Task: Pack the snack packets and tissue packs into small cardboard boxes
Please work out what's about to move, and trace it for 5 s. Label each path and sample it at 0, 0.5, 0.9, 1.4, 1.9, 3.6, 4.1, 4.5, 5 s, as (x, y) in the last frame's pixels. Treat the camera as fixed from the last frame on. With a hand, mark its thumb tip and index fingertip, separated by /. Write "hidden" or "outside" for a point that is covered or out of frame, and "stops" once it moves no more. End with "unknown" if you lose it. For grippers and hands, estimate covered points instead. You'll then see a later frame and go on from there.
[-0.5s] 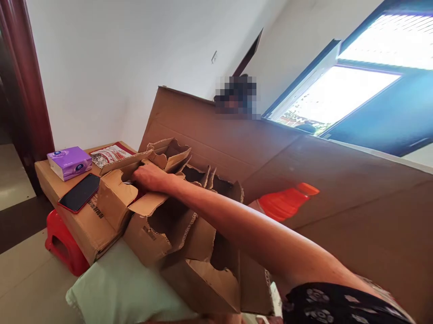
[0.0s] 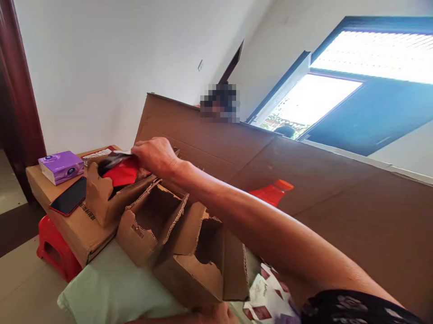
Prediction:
bunch of red and silver-white packets: (120, 169) (305, 236) (345, 256) (314, 259) stops
small cardboard box: (202, 259) (202, 259) (202, 259) (202, 259) (202, 259) outside outside outside outside
right hand: (141, 156)/(138, 160) (422, 258)/(413, 271) outside outside outside outside outside unknown

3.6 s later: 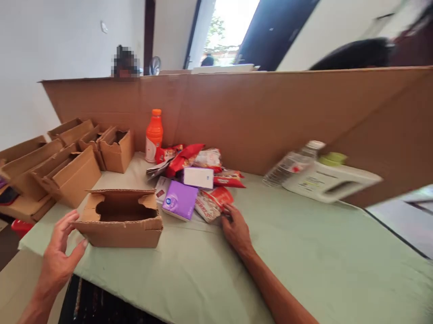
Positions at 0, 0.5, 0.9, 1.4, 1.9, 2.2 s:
small cardboard box: (122, 221) (128, 217) (155, 248) (178, 239) stops
left hand: (87, 238)/(78, 217) (110, 230)/(99, 213) unknown
right hand: (226, 217)/(223, 206) (176, 243)/(173, 215) (199, 278)/(193, 252) (213, 276)/(210, 272) (215, 278)/(212, 273) (213, 284)/(209, 283)

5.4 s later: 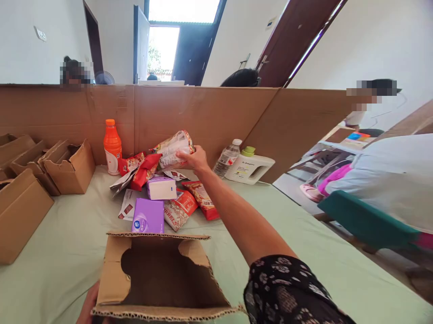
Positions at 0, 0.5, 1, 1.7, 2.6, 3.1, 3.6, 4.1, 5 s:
small cardboard box: hidden outside outside outside outside (176, 323) (182, 320) (182, 318) (181, 303)
large colourful snack bag: (174, 150) (174, 133) (68, 309) (223, 194) (163, 242) (182, 252) (168, 266) (156, 269) (152, 263)
right hand: (176, 153)/(187, 149) (212, 149)/(217, 137) (197, 310)/(158, 202) (271, 214)/(264, 194) (217, 249)/(206, 227) (214, 259)/(211, 245) (200, 281)/(194, 268) (183, 278)/(164, 280) (171, 266)/(149, 255)

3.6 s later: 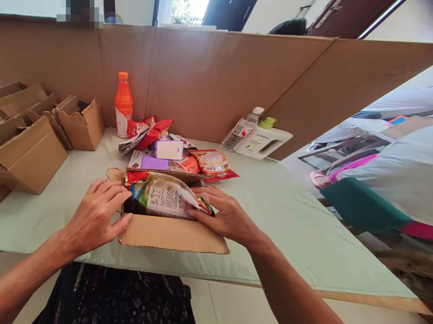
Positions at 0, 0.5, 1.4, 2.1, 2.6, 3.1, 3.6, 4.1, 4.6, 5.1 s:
small cardboard box: (170, 225) (171, 224) (172, 214) (173, 215) (172, 210) (171, 201) (170, 197) (164, 196) (161, 198) (269, 229)
large colourful snack bag: (164, 196) (155, 199) (152, 197) (155, 202) (169, 198) (165, 186) hidden hidden hidden hidden
left hand: (128, 212)/(133, 200) (125, 211)/(130, 206) (121, 206)/(131, 186) (131, 220)/(146, 206) (137, 227)/(146, 203) (137, 204)/(137, 178) (137, 202)/(145, 180) (135, 201)/(147, 191) (131, 200)/(145, 190) (176, 233)/(190, 211)
right hand: (189, 209)/(186, 202) (176, 208)/(160, 208) (167, 202)/(149, 194) (159, 200)/(142, 194) (194, 200)/(182, 198) (208, 184)/(197, 187) (196, 202)/(185, 188) (184, 224)/(166, 189) (185, 224)/(163, 194) (299, 247)/(279, 208)

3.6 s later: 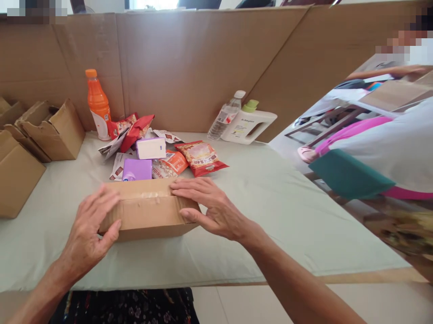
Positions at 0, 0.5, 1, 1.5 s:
small cardboard box: (149, 209) (145, 207) (141, 210) (260, 224)
left hand: (115, 218)/(119, 194) (113, 217)/(125, 204) (109, 217)/(122, 204) (161, 247)/(173, 221)
right hand: (179, 209)/(167, 194) (170, 235)/(147, 197) (171, 233)/(145, 204) (291, 240)/(267, 201)

